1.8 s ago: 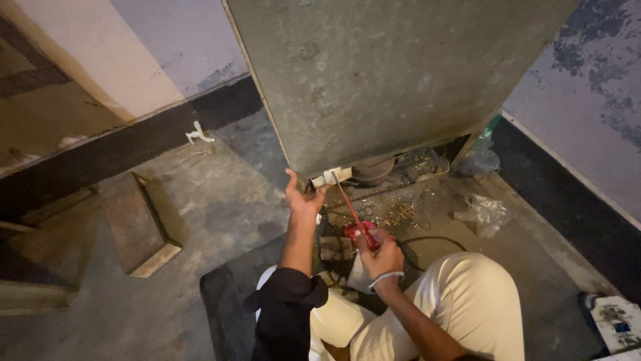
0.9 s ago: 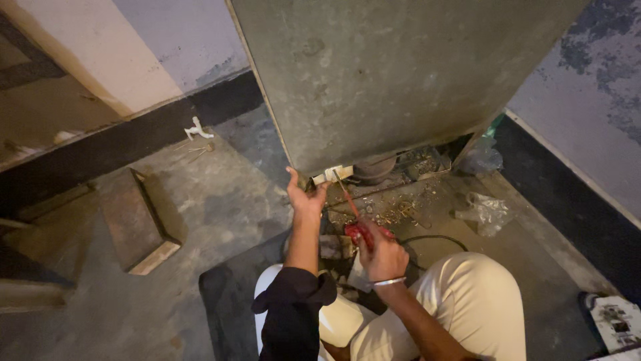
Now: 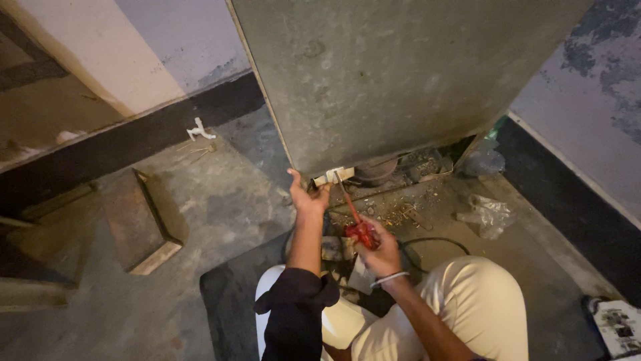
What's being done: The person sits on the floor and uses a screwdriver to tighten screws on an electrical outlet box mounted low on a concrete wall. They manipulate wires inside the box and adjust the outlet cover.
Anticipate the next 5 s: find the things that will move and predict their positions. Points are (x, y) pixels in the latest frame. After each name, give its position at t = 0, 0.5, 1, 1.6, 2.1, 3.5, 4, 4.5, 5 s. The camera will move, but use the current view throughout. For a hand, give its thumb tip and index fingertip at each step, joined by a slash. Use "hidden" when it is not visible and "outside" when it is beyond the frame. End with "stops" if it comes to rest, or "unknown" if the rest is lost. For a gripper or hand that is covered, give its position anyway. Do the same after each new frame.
right hand: (350, 235)/(357, 211) (358, 238)/(361, 225) (362, 228)/(359, 218) (357, 228)/(354, 216) (359, 230)/(355, 218) (355, 233)/(353, 221) (354, 230)/(350, 218) stops

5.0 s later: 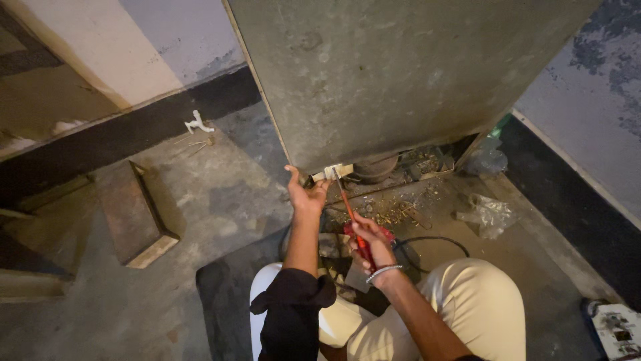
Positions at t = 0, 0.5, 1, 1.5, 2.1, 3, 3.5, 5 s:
red-handled screwdriver: (354, 218) (353, 210) (350, 212) (350, 213) (384, 250) (369, 257) (357, 250) (393, 249)
black power cord with white plug: (434, 238) (434, 238) (434, 238) (434, 238) (434, 238) (434, 238) (434, 238) (336, 247)
left hand: (287, 166)/(306, 164) (290, 167)/(307, 163) (290, 166)/(308, 165) (288, 166)/(305, 161) (291, 171)/(307, 170) (362, 253)/(363, 241) (355, 264)/(346, 243) (354, 271)/(352, 259)
right hand: (358, 227)/(354, 216) (356, 231)/(357, 218) (350, 229)/(350, 220) (353, 229)/(351, 224) (383, 266)/(379, 240) (387, 283)/(387, 266) (378, 272)/(378, 257) (393, 258)/(405, 260)

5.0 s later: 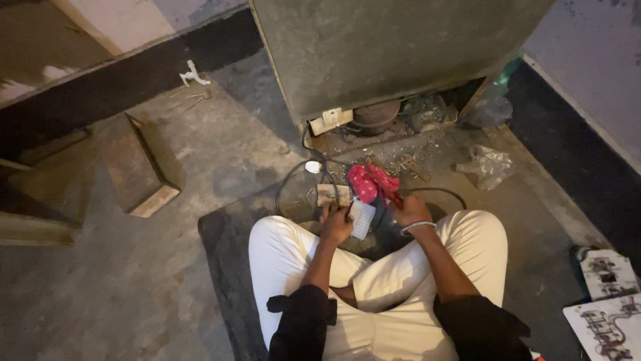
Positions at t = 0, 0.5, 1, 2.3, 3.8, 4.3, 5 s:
red-handled screwdriver: (391, 197) (392, 199) (386, 197) (388, 210) (384, 208) hidden hidden
black power cord with white plug: (335, 196) (335, 193) (333, 185) (373, 192) (373, 186) (371, 184) (374, 174)
left hand: (351, 219)/(349, 209) (345, 198)/(337, 187) (337, 194)/(335, 184) (365, 205)/(356, 201) (374, 222)/(369, 213) (330, 194)/(330, 184) (353, 169)/(354, 162)
right hand: (390, 205)/(402, 208) (390, 206)/(391, 199) (390, 198)/(389, 199) (402, 182)/(398, 181) (386, 183)/(374, 184) (382, 205)/(387, 195) (396, 198)/(399, 191)

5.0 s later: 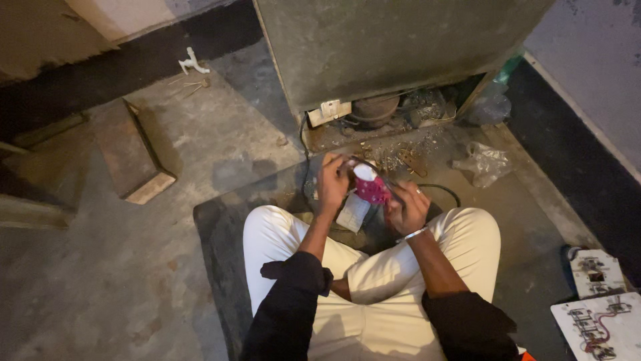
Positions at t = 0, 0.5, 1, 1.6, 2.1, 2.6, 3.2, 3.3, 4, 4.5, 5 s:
black power cord with white plug: (371, 168) (387, 179) (426, 183) (425, 180) (422, 179) (423, 178) (423, 179) (425, 179) (426, 161) (448, 143) (461, 143)
pink-red cloth: (373, 190) (373, 190) (373, 190) (380, 209) (381, 213) (391, 187) (393, 208) (376, 226) stops
left hand: (349, 163)/(350, 156) (366, 163)/(371, 154) (377, 187)/(372, 178) (379, 228)/(368, 208) (365, 205)/(367, 202) (381, 218)/(380, 211) (375, 225)/(378, 216) (368, 215)/(365, 207) (365, 202)/(356, 189) (364, 209)/(352, 191) (368, 205)/(367, 200)
right hand: (392, 193)/(394, 186) (374, 189)/(380, 170) (413, 167)/(405, 165) (428, 169)/(422, 160) (442, 168)/(436, 158) (439, 166)/(433, 155) (440, 168)/(434, 156) (446, 169)/(441, 159) (472, 147)/(478, 140) (508, 121)/(519, 117) (532, 122)/(544, 116)

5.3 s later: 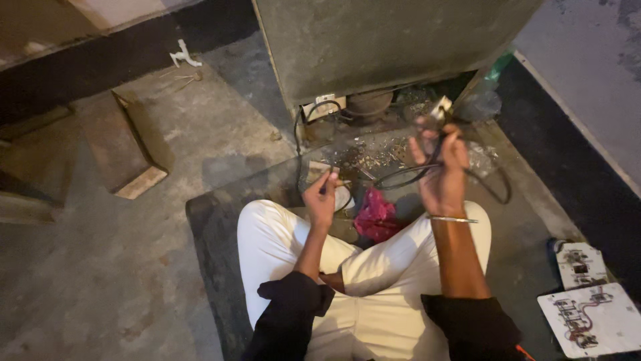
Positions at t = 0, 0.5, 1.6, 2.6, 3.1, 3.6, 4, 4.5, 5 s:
black power cord with white plug: (421, 165) (360, 170) (380, 192) (399, 191) (363, 204) (356, 202) (350, 205) (320, 193) (279, 166)
left hand: (334, 176)/(334, 170) (322, 171)/(328, 163) (301, 181)/(301, 176) (339, 200)/(341, 190) (363, 222)/(354, 190) (359, 207)/(343, 181) (358, 208)/(340, 185) (314, 194)/(301, 187) (263, 158)/(241, 150)
right hand: (451, 136)/(442, 134) (397, 172)/(397, 165) (390, 185)/(396, 178) (385, 181)/(391, 175) (355, 206)/(350, 193) (353, 205)/(344, 188) (349, 213)/(356, 186) (378, 179)/(386, 171) (377, 180)/(381, 177)

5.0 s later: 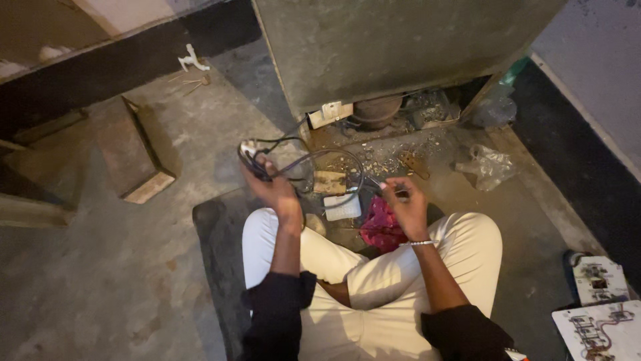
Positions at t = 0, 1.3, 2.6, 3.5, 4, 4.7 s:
black power cord with white plug: (285, 170) (261, 155) (271, 158) stops
left hand: (269, 163)/(247, 155) (256, 174)/(254, 141) (348, 226)/(352, 214) (349, 232)/(353, 218) (346, 224)/(346, 211) (347, 227)/(348, 218)
right hand: (384, 186)/(388, 182) (382, 189)/(383, 188) (366, 236)/(369, 224) (366, 234)/(372, 214) (369, 231)/(373, 212) (367, 230)/(374, 207)

